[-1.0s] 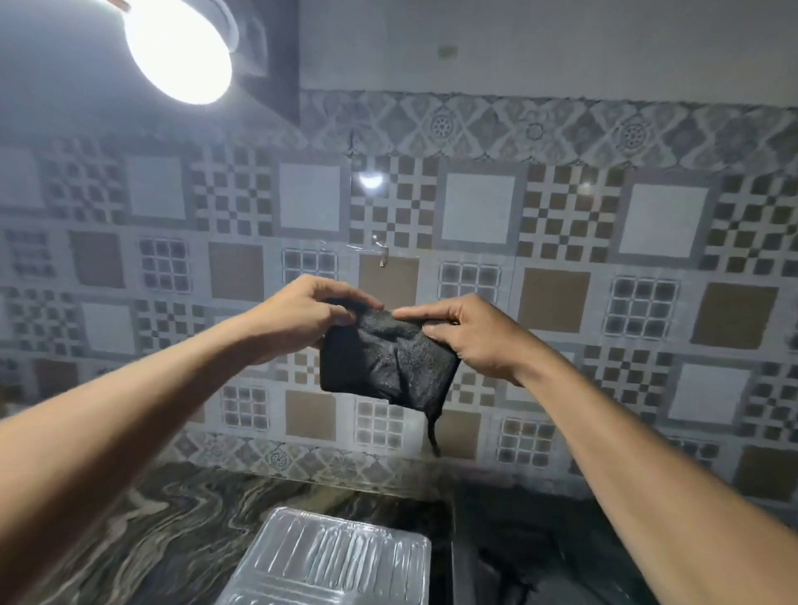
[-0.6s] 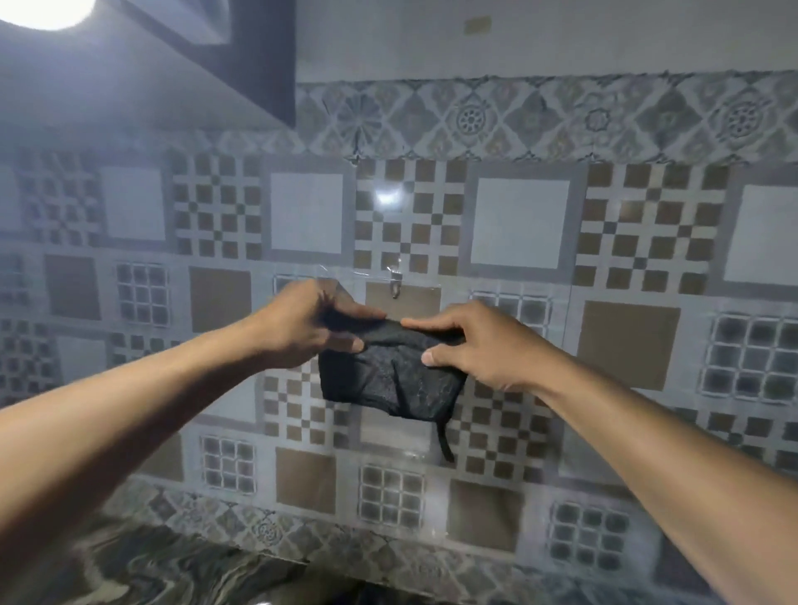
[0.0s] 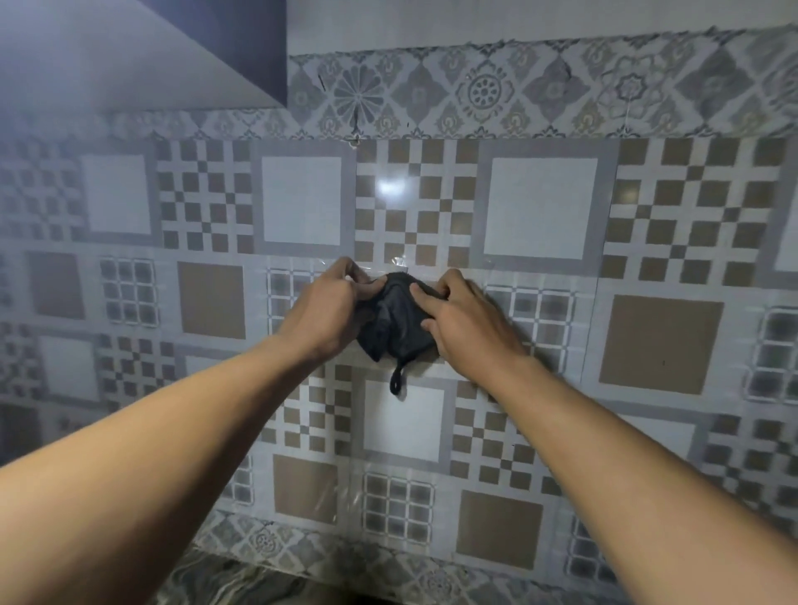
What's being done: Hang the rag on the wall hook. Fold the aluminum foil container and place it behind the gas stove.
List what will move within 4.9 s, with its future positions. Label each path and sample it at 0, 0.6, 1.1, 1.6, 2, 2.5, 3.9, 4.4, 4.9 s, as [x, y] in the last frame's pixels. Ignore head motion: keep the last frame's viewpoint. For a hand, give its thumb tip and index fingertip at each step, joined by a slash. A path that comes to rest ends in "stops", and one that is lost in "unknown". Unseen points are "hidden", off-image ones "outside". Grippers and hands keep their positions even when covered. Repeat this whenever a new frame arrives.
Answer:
left hand: [376, 299]/[370, 285] [342, 410]/[323, 366] outside outside unknown
right hand: [426, 320]/[411, 282] [415, 428]/[412, 366] outside outside outside outside outside outside [335, 503]/[250, 486]

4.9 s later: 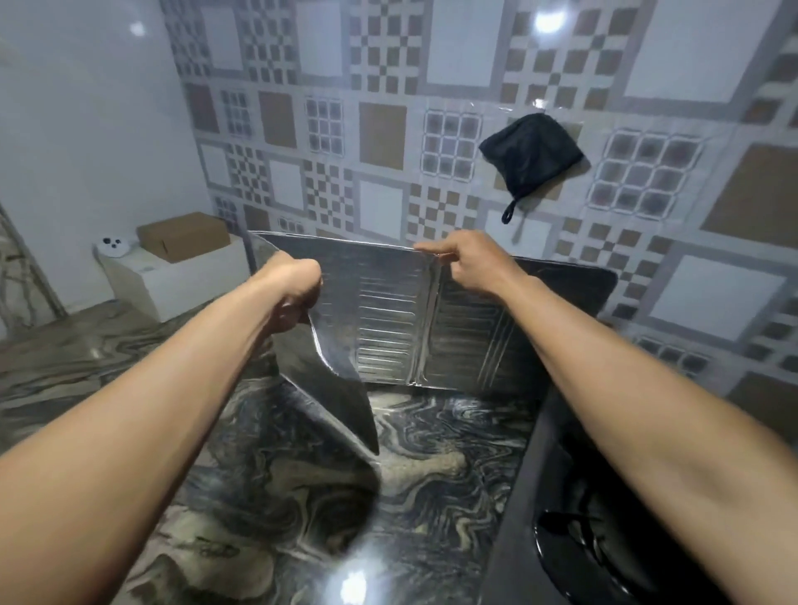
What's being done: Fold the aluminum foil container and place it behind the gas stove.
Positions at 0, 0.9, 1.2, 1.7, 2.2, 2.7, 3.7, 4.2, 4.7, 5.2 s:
folding aluminum foil splash guard: [405, 322] [555, 323] [635, 347] [670, 349] [766, 381] outside outside [779, 368] [745, 356] [749, 370]
left hand: [310, 298]/[308, 292] [419, 293]/[463, 253] [484, 309]/[536, 273] [502, 324]/[542, 283] [591, 362]/[587, 316] [561, 357]/[569, 360] [540, 359]/[545, 323] [590, 332]/[575, 279] [565, 320]/[583, 262] [674, 341]/[676, 279]
right hand: [463, 265]/[416, 245] [622, 293]/[575, 264] [708, 320]/[657, 281] [633, 306]/[603, 271] [715, 336]/[695, 288] [580, 313]/[570, 279] [556, 336]/[566, 262] [656, 347]/[634, 305] [648, 329]/[614, 300] outside/[775, 366]

